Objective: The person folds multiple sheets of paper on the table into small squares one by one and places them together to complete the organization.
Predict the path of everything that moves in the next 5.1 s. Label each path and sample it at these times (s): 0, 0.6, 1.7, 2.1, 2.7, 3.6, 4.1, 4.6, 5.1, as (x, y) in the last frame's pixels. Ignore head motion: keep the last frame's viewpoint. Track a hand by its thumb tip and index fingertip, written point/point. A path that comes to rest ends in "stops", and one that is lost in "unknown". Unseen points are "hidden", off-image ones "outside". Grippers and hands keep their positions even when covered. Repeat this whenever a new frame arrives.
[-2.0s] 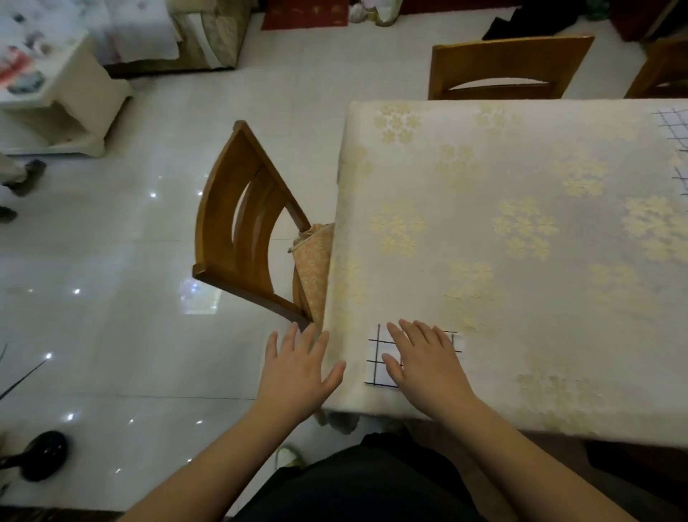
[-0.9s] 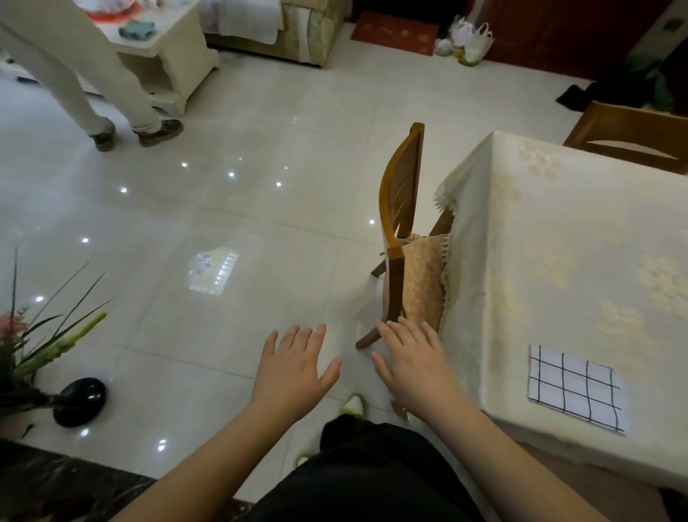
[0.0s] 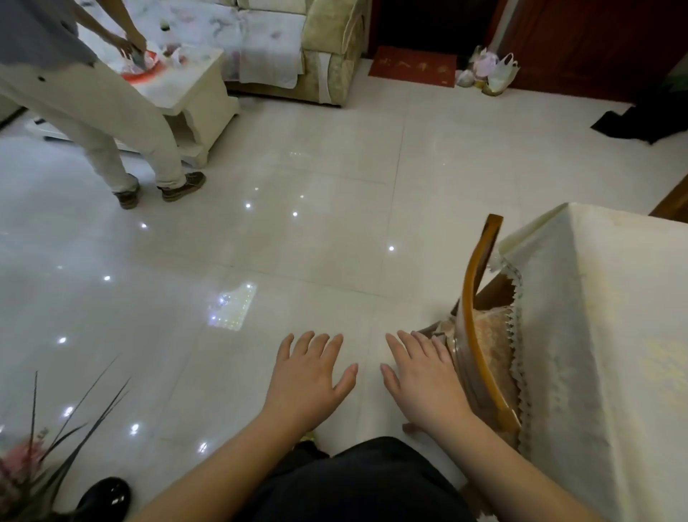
left hand: (353, 362)/(338, 333) (337, 260)/(334, 247) (422, 73)/(427, 83) (484, 43)/(493, 61) (577, 40)/(576, 58) (650, 29)/(655, 52) outside outside outside
right hand: (382, 363)/(388, 332) (364, 258)/(374, 251) (439, 95)/(442, 110) (498, 72)/(502, 90) (592, 63)/(599, 69) (656, 50)/(657, 72) outside outside outside

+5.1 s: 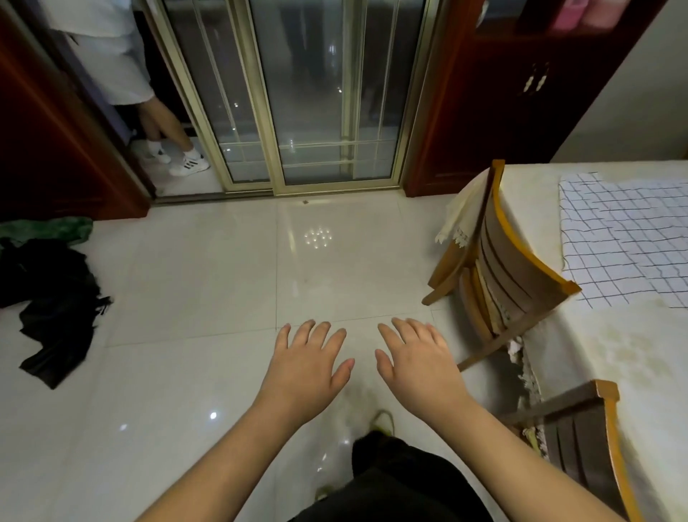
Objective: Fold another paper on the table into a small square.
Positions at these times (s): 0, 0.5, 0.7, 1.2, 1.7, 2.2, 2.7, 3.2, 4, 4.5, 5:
left hand: (347, 360)/(334, 343) (382, 238)/(372, 237) (389, 208)/(378, 211) (374, 149)/(367, 155) (400, 102)/(402, 110) (462, 79)/(464, 88) (489, 68)/(495, 77) (512, 58)/(523, 71) (595, 87)/(609, 109) (631, 120)/(649, 134) (657, 135)/(659, 164)
right hand: (381, 350)/(387, 339) (411, 246)/(412, 255) (413, 216)/(413, 225) (394, 159)/(398, 169) (413, 126)/(418, 138) (470, 85)/(473, 98) (497, 76)/(504, 92) (513, 78)/(519, 92) (581, 110)/(587, 127) (612, 128)/(611, 148) (628, 149)/(620, 168)

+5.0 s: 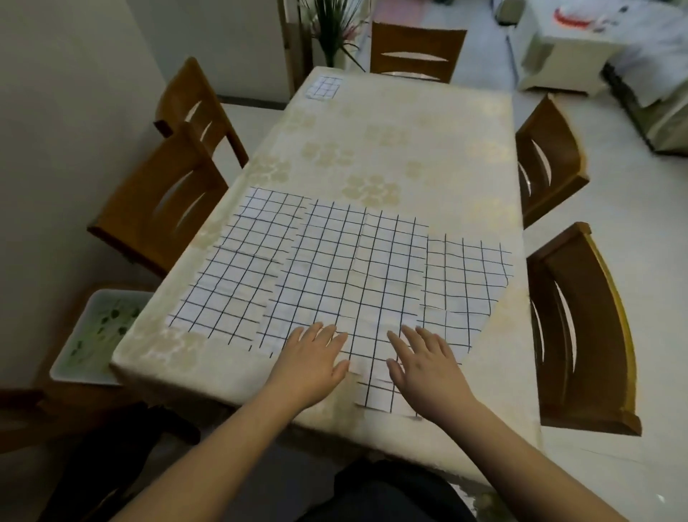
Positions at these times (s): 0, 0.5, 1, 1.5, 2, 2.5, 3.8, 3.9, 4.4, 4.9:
white grid-patterned paper sheet: (349, 277) (349, 277) (348, 283) (347, 281) (347, 284) (354, 231) (352, 300) stops
left hand: (346, 358)/(343, 331) (328, 304)/(332, 290) (332, 278)/(337, 260) (307, 268)/(313, 254) (305, 268)/(308, 264) (310, 189)/(308, 190) (335, 299)/(337, 277) (334, 301)/(336, 276) (316, 283)/(314, 264) (283, 292)/(272, 292)
right hand: (393, 364)/(398, 351) (385, 310)/(389, 300) (346, 276)/(359, 259) (385, 284)/(396, 269) (391, 283)/(393, 282) (418, 215)/(423, 213) (350, 300)/(360, 282) (359, 302)/(372, 283) (386, 300)/(401, 280) (358, 323)/(365, 302)

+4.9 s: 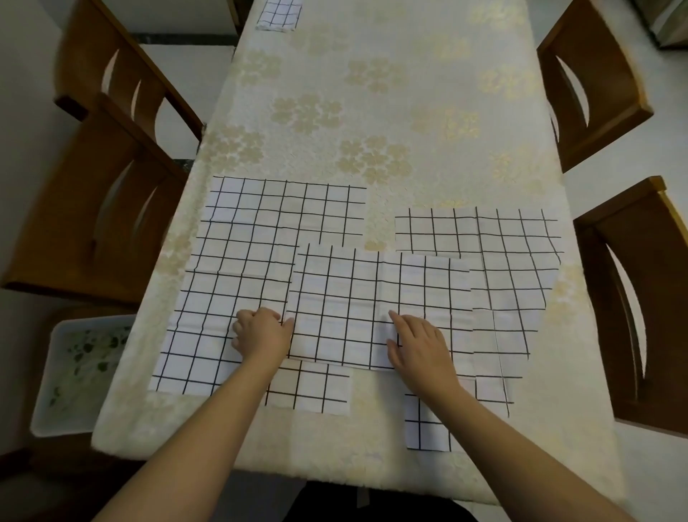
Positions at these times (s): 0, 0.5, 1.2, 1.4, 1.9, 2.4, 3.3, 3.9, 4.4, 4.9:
white grid-patterned paper sheet: (376, 308) (378, 309) (381, 301) (382, 278) (447, 184) (399, 330) (388, 312) (412, 343) stops
left hand: (290, 317)/(275, 318) (299, 311)/(288, 303) (317, 276)/(301, 262) (329, 230)/(321, 206) (383, 229)/(414, 227) (368, 384)/(408, 376) (332, 302)/(328, 295) (348, 305)/(345, 302) (353, 312)/(348, 300) (354, 311)/(353, 309)
right hand: (391, 344)/(394, 315) (391, 328)/(391, 308) (393, 317)/(393, 297) (400, 303)/(402, 283) (440, 286)/(464, 258) (452, 363)/(445, 332) (433, 298)/(431, 293) (465, 324)/(466, 327) (462, 337)/(474, 325) (464, 336)/(473, 338)

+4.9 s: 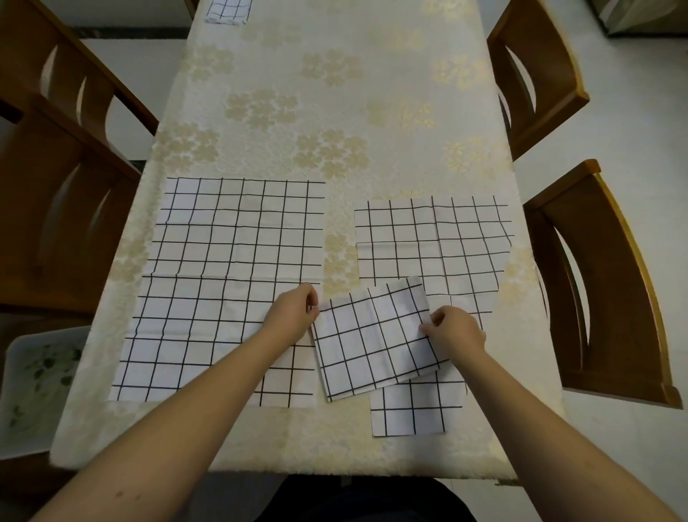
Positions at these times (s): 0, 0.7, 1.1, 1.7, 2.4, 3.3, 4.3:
white grid-patterned paper sheet: (374, 338) (370, 339) (367, 340) (369, 337) (374, 340) (380, 311) (359, 338)
left hand: (316, 305)/(315, 303) (330, 304)/(327, 297) (338, 301)/(333, 309) (337, 308)/(331, 303) (348, 323)/(352, 301) (332, 298)/(348, 295) (322, 329)/(314, 313)
right hand: (423, 322)/(432, 323) (437, 327)/(436, 331) (416, 373)/(406, 378) (418, 362)/(413, 361) (409, 351)/(411, 339) (426, 304)/(423, 296) (399, 358)/(399, 358)

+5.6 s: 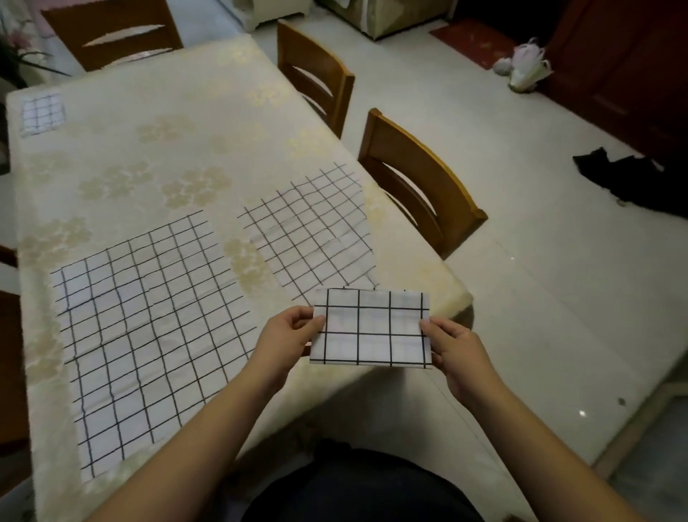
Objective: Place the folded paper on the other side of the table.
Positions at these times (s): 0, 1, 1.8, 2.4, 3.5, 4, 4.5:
white grid-patterned paper sheet: (371, 327) (548, 319) (636, 234) (650, 184) (537, 86) (501, 53) (430, 27)
left hand: (321, 318)/(326, 319) (504, 287)/(504, 289) (598, 212)/(594, 211) (610, 169)/(610, 171) (507, 85)/(504, 86) (480, 53)/(473, 52) (409, 32)/(405, 30)
right hand: (422, 320)/(417, 316) (606, 341)/(604, 335) (687, 246)/(685, 243) outside (565, 76)/(561, 76) (521, 46)/(518, 44) (448, 18)/(445, 16)

